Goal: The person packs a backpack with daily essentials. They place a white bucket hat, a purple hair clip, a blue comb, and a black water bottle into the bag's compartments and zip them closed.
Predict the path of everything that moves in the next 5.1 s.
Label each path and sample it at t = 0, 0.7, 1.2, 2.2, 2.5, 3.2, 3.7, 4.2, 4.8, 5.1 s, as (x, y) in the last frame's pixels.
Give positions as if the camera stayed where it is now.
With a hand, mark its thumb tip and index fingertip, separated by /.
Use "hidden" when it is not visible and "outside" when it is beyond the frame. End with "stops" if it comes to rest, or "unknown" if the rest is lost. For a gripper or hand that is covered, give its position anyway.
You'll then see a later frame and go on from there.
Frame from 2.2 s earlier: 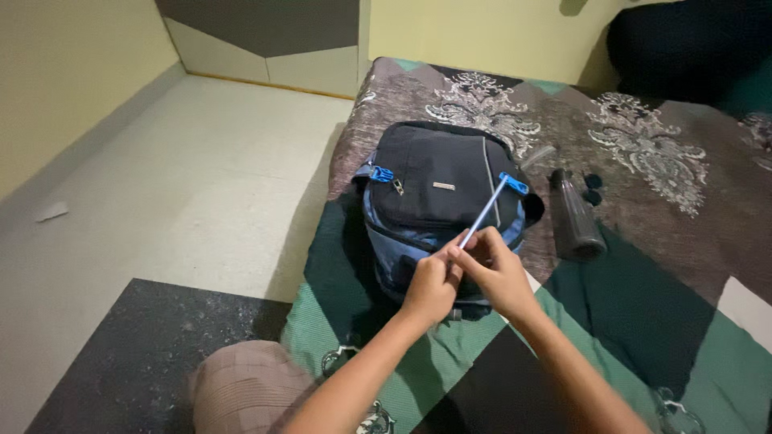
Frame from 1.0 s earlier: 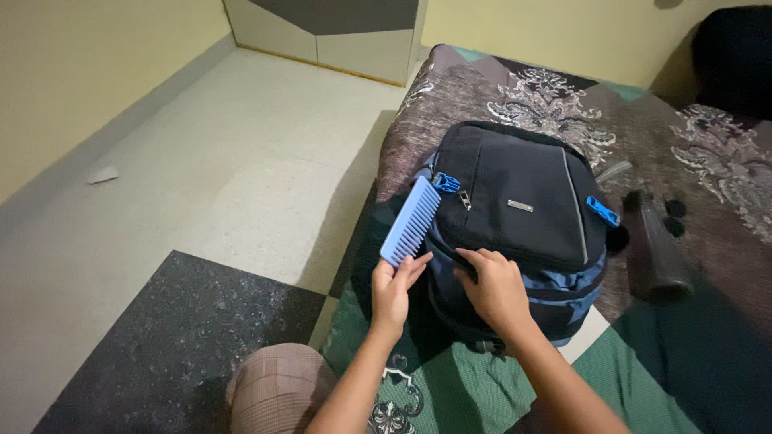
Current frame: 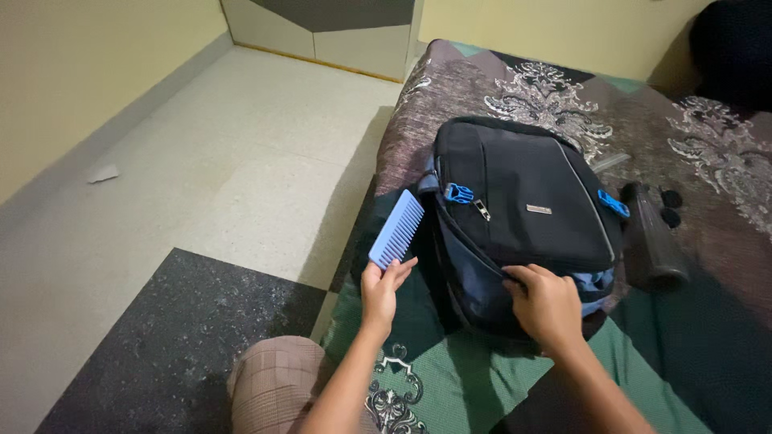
blue wide-tooth comb: (397, 230) (418, 255) (464, 298) (474, 308) (476, 299) (456, 296) (429, 298) stops
black and blue backpack: (526, 222) (548, 229) stops
left hand: (395, 260)/(401, 250) (389, 276)/(403, 269) (421, 298)/(435, 299) (434, 293)/(439, 288) (434, 269)/(442, 272) (434, 235)/(436, 224) (446, 226)/(444, 223) (453, 218)/(454, 213) (463, 225)/(453, 214) (452, 219)/(448, 219)
right hand: (507, 281)/(506, 270) (603, 306)/(596, 291) (559, 319)/(562, 294) (501, 336)/(503, 325) (499, 328)/(504, 323) (475, 329)/(482, 327) (448, 322)/(462, 306) (449, 323)/(463, 310) (469, 253)/(468, 239) (472, 244)/(468, 225)

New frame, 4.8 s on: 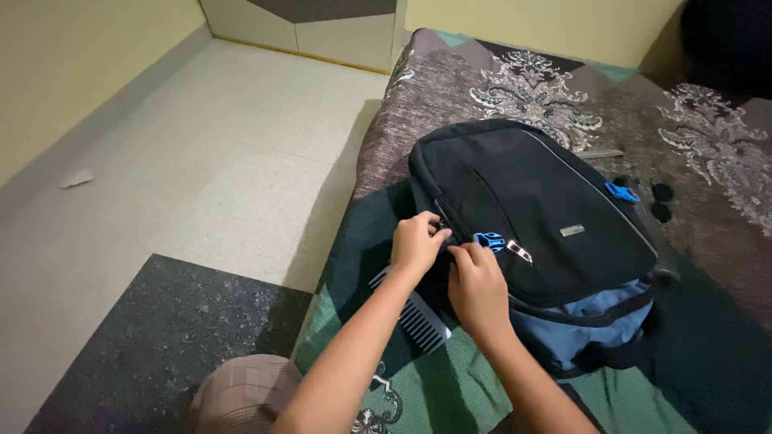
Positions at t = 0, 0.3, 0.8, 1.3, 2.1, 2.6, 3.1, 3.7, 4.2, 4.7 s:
left hand: (448, 231)/(437, 218) (437, 224)/(432, 224) (434, 231)/(432, 232) (428, 240)/(426, 241) (420, 252)/(417, 251) (421, 253)/(422, 252) (434, 245)/(434, 247) (436, 260)/(433, 264) (439, 271)/(433, 274) (438, 271)/(432, 276)
right hand: (453, 263)/(451, 248) (456, 253)/(451, 233) (455, 240)/(447, 224) (462, 244)/(452, 228) (455, 245)/(440, 225) (441, 248)/(433, 240) (478, 236)/(455, 223) (494, 238)/(474, 217) (497, 241)/(479, 220) (491, 244)/(478, 221)

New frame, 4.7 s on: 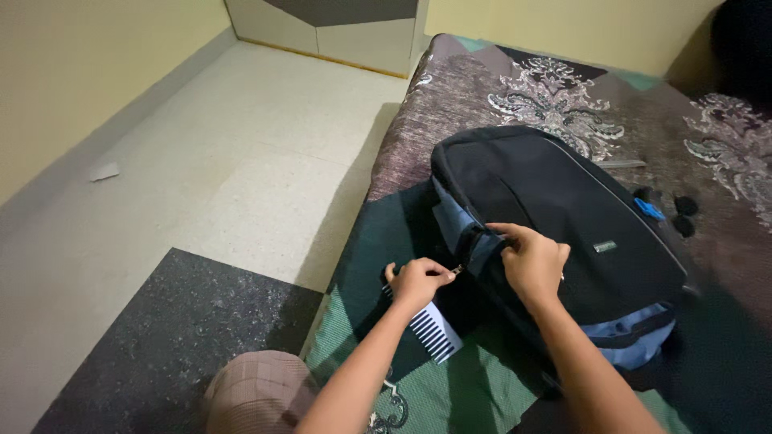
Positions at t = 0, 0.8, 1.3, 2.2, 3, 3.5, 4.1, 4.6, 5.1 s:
blue wide-tooth comb: (428, 323) (428, 322) (426, 317) (424, 317) (424, 313) (436, 312) (456, 291) (481, 287) (483, 281)
left hand: (452, 275)/(446, 280) (421, 294)/(420, 278) (408, 295)/(406, 278) (405, 303)/(397, 274) (413, 293)/(402, 269) (419, 277)/(421, 266) (428, 258)/(430, 253) (444, 253)/(433, 251) (447, 245)/(438, 245)
right hand: (508, 251)/(495, 227) (486, 265)/(482, 246) (467, 316)/(461, 294) (442, 350)/(469, 330) (448, 354)/(453, 333) (465, 346)/(468, 333) (476, 330)/(482, 319) (496, 322)/(503, 310) (503, 323)/(510, 311)

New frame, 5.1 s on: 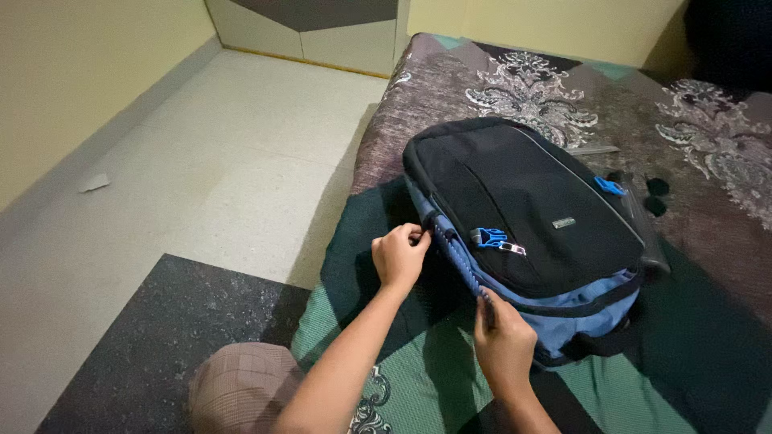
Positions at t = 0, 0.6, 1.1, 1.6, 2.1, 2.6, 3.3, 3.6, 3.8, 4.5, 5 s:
blue wide-tooth comb: (458, 262) (442, 257) (442, 257) (439, 259) (443, 263) (441, 261) (428, 255) (428, 255) (428, 252) (422, 243) (425, 242)
right hand: (481, 302)/(487, 290) (460, 294)/(465, 283) (457, 286)/(460, 279) (442, 284)/(449, 270) (453, 294)/(461, 292) (446, 279)/(451, 276) (439, 280)/(441, 269) (432, 299)/(429, 271) (430, 305)/(432, 272) (427, 307)/(431, 251) (430, 253)/(435, 248)

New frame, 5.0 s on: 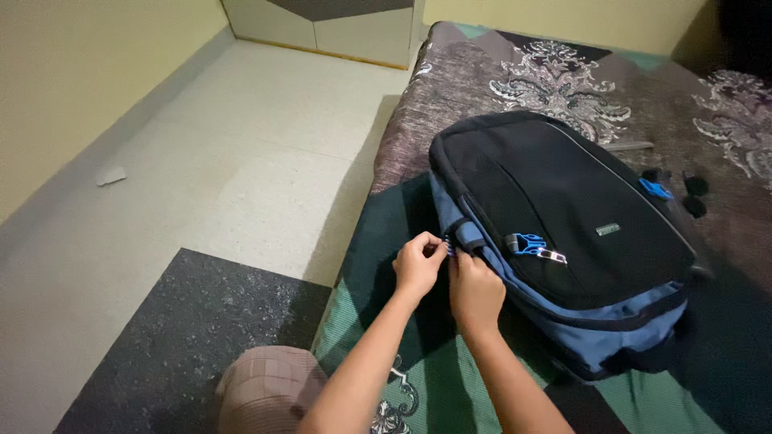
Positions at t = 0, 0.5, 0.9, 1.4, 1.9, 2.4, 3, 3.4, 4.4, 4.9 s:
left hand: (445, 245)/(439, 249) (448, 241)/(439, 243) (448, 242)/(439, 246) (459, 260)/(447, 241) (460, 254)/(447, 240) (458, 256)/(448, 241) (463, 251)/(455, 240) (459, 250)/(459, 244) (460, 244)/(469, 245) (457, 242)/(453, 222)
right hand: (454, 258)/(459, 253) (468, 254)/(471, 253) (469, 246)/(473, 247) (465, 245)/(467, 247) (464, 248)/(484, 246) (471, 245)/(479, 244) (477, 248)/(478, 259) (481, 245)/(485, 256) (485, 245)/(488, 266) (481, 248)/(485, 259)

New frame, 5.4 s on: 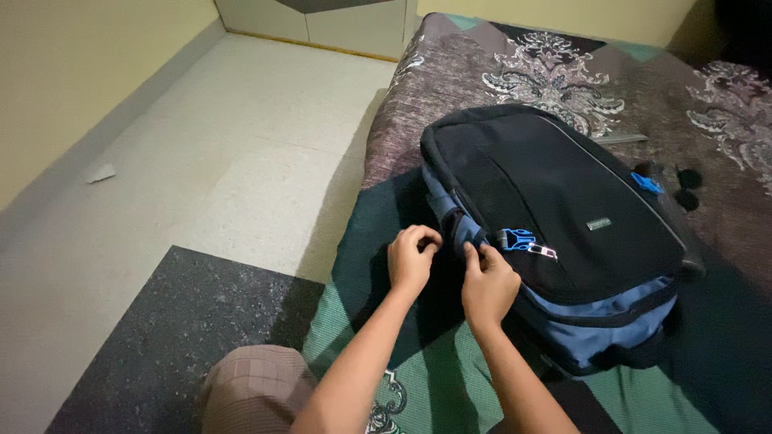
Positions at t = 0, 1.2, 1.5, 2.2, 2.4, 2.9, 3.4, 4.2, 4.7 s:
left hand: (436, 246)/(436, 240) (455, 263)/(453, 258) (456, 260)/(456, 266) (450, 252)/(451, 261) (445, 241)/(446, 250) (444, 223)/(446, 236) (454, 213)/(455, 226) (449, 220)/(453, 230) (457, 231)/(448, 219)
right hand: (468, 245)/(477, 248) (466, 267)/(477, 273) (474, 262)/(473, 272) (471, 264)/(473, 272) (472, 264)/(473, 269) (469, 270)/(470, 276) (466, 275)/(468, 279) (463, 287)/(467, 276) (467, 289)/(473, 258)

